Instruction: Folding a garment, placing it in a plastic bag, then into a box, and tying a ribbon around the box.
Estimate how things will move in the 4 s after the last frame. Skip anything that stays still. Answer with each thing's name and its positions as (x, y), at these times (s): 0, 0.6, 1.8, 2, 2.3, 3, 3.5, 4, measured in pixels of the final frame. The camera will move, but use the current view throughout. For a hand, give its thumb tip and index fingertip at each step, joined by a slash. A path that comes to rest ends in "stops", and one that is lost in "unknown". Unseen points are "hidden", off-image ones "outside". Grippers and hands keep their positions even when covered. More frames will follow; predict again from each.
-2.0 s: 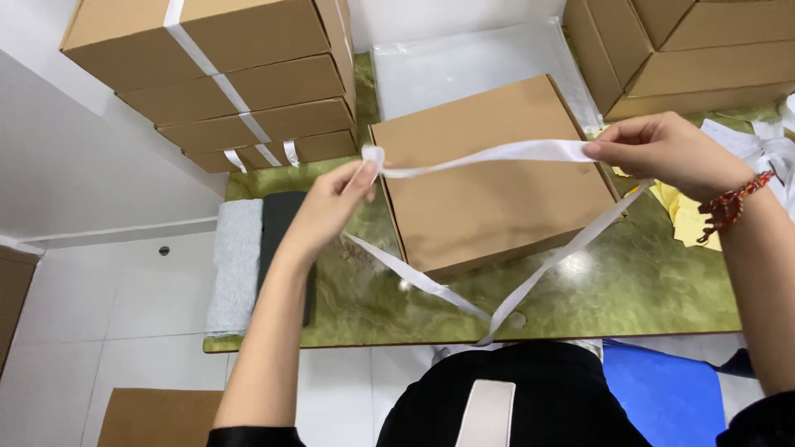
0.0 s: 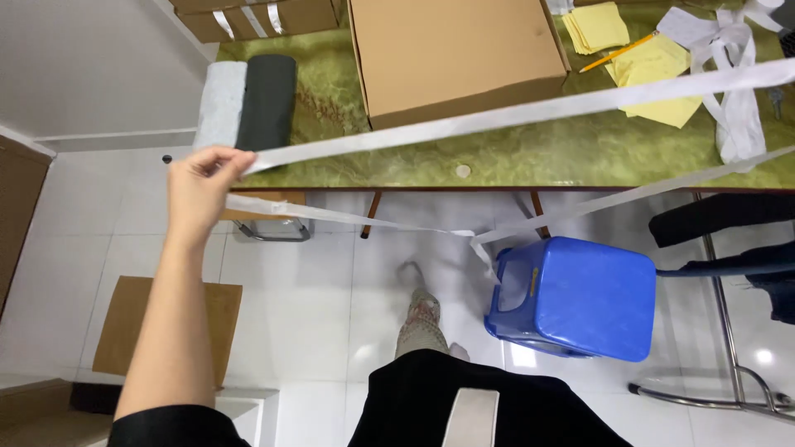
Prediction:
white ribbon strip: (522, 114) (417, 147) (490, 145) (492, 136) (495, 96) (465, 96) (455, 51) (449, 26)
left hand: (258, 156)/(252, 156) (91, 130)/(87, 153) (469, 152)/(486, 166) (431, 172)/(432, 184) (383, 113)/(383, 126) (377, 100)/(367, 115) (335, 51)/(326, 63) (339, 44)/(336, 56)

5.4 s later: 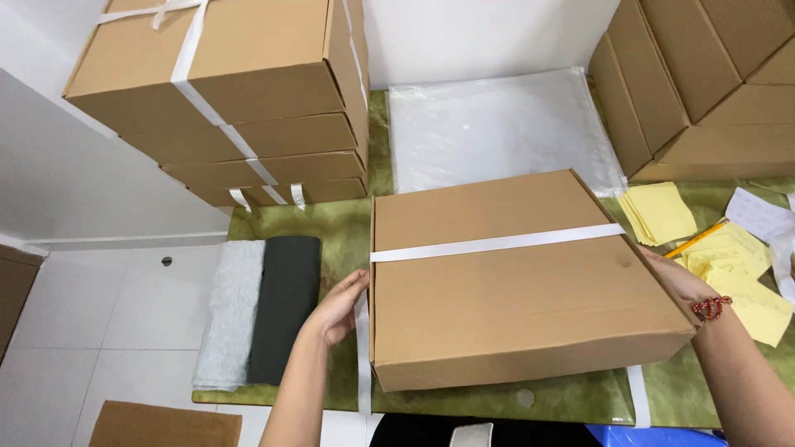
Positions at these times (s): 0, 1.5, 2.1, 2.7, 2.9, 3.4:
white ribbon strip: (497, 243) (578, 327) (524, 325) (498, 307) (497, 307) (490, 319)
brown cardboard box: (515, 279) (511, 248) stops
left hand: (372, 273)/(377, 277) (366, 291)/(375, 291) (442, 315)/(442, 307) (513, 314)/(500, 298) (507, 312)/(503, 306) (495, 346)/(492, 308)
right hand: (632, 257)/(610, 248) (624, 272)/(612, 280) (548, 298)/(544, 294) (501, 293)/(503, 300) (498, 295)/(504, 306) (498, 305)/(511, 321)

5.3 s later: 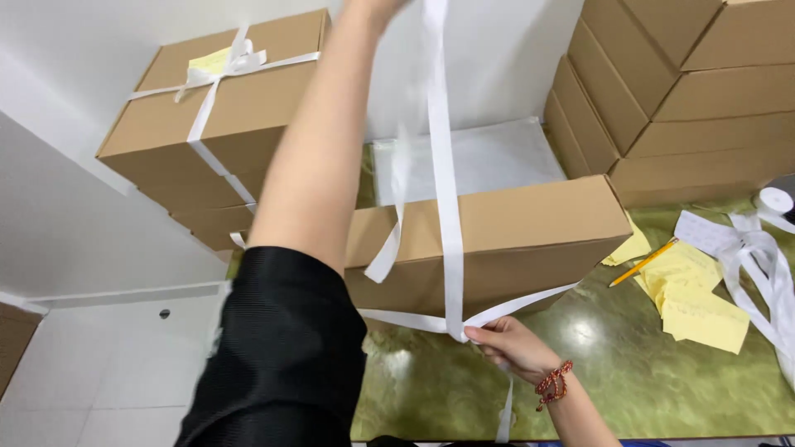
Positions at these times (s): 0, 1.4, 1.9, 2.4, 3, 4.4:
white ribbon strip: (453, 292) (466, 304) (465, 301) (459, 292) (462, 290) (378, 324)
right hand: (465, 331)/(473, 343) (475, 309)/(473, 315) (463, 317)/(458, 314) (454, 306)/(445, 310) (450, 318)/(449, 320) (461, 307)/(465, 304)

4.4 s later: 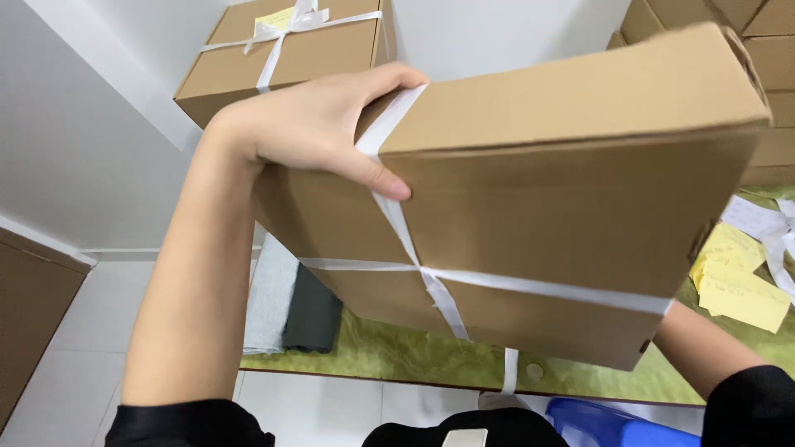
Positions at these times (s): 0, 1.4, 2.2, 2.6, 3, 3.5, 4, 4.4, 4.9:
white ribbon strip: (422, 269) (411, 227) (450, 263) (460, 272) (471, 293) (485, 292) (491, 299) (499, 290) (496, 284)
brown cardboard box: (509, 211) (463, 259) (457, 297) (471, 311) (484, 304) (488, 299) stops
left hand: (403, 194)/(428, 114) (409, 297)/(439, 194) (441, 327)/(452, 258) (450, 366)/(470, 322) (482, 386)/(495, 367) (503, 368)/(502, 342) (496, 364)/(495, 336) (501, 350)/(484, 317) (501, 337)/(479, 309)
right hand: (494, 273)/(496, 273) (469, 178)/(454, 178) (512, 115)/(495, 103) (529, 136)/(511, 118) (585, 218)/(572, 182) (547, 384)/(585, 326) outside outside/(559, 437) (494, 305)/(502, 294)

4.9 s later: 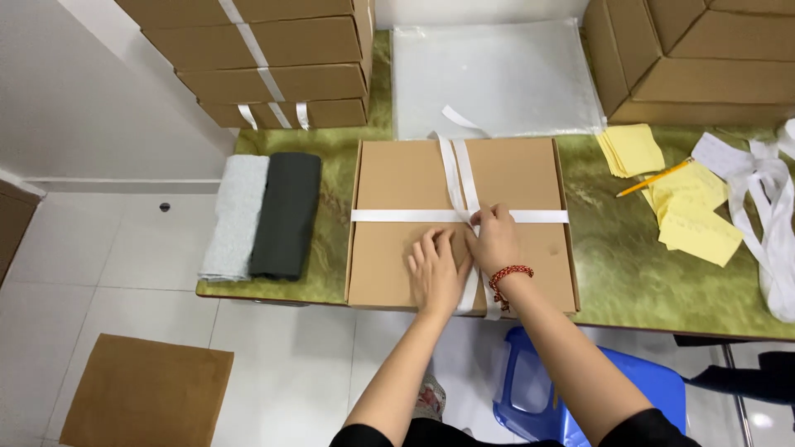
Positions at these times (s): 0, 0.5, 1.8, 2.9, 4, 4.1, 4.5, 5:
white ribbon strip: (470, 211) (478, 214) (492, 271) (473, 208) (454, 198) (447, 206) (442, 209) (447, 216)
left hand: (470, 261)/(451, 233) (471, 255)/(459, 239) (492, 332)/(486, 320) (450, 209)/(447, 210) (469, 84)/(468, 66) (455, 100)/(437, 68) (447, 108)/(447, 113) (449, 111)/(437, 101)
right hand: (466, 232)/(474, 222) (476, 103)/(468, 109) (493, 344)/(475, 341) (452, 241)/(446, 254) (456, 164)/(459, 170) (453, 131)/(454, 139) (466, 84)/(466, 75) (470, 161)/(463, 138)

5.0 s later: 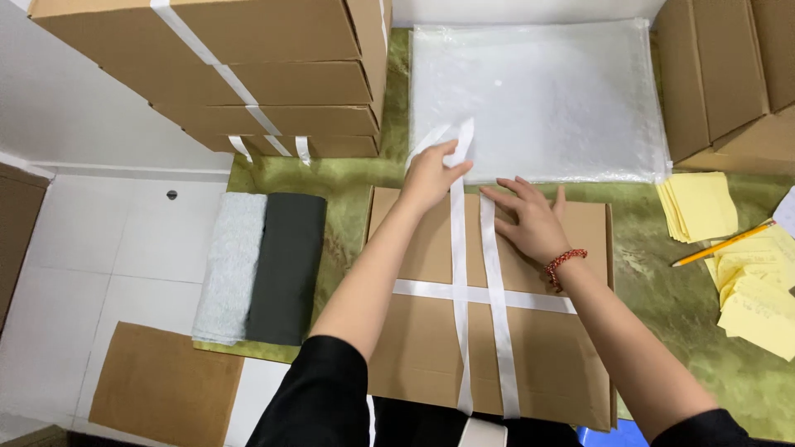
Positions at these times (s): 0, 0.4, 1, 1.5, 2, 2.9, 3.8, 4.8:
white ribbon strip: (460, 292) (462, 292) (467, 300) (477, 297) (474, 301) (484, 293) stops
left hand: (469, 165)/(456, 145) (468, 202)/(453, 183) (480, 222)/(454, 213) (484, 222)/(472, 226) (463, 207)/(464, 210) (478, 259)/(481, 263) (476, 250)/(473, 252) (490, 246)/(488, 233)
right hand: (492, 223)/(485, 194) (496, 186)/(489, 180) (510, 191)/(504, 166) (493, 258)/(492, 247) (471, 277)/(473, 279) (483, 250)/(491, 260) (502, 281)/(509, 274) (535, 187)/(541, 184)

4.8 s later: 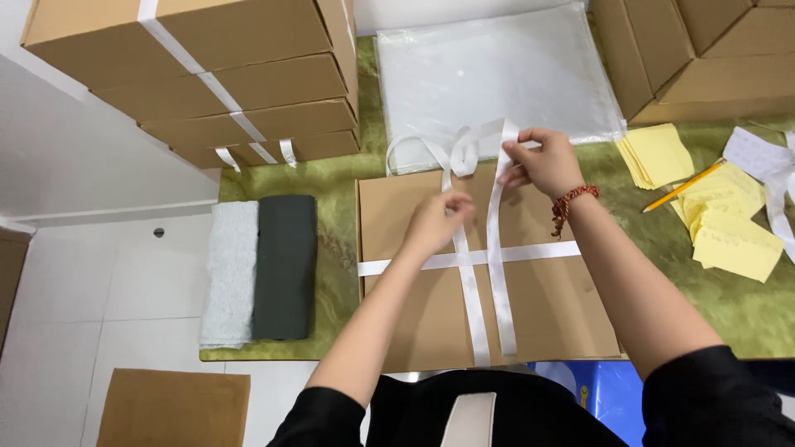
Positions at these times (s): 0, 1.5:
left hand: (472, 209)/(470, 199) (473, 249)/(469, 242)
right hand: (504, 146)/(509, 145) (481, 181)/(490, 180)

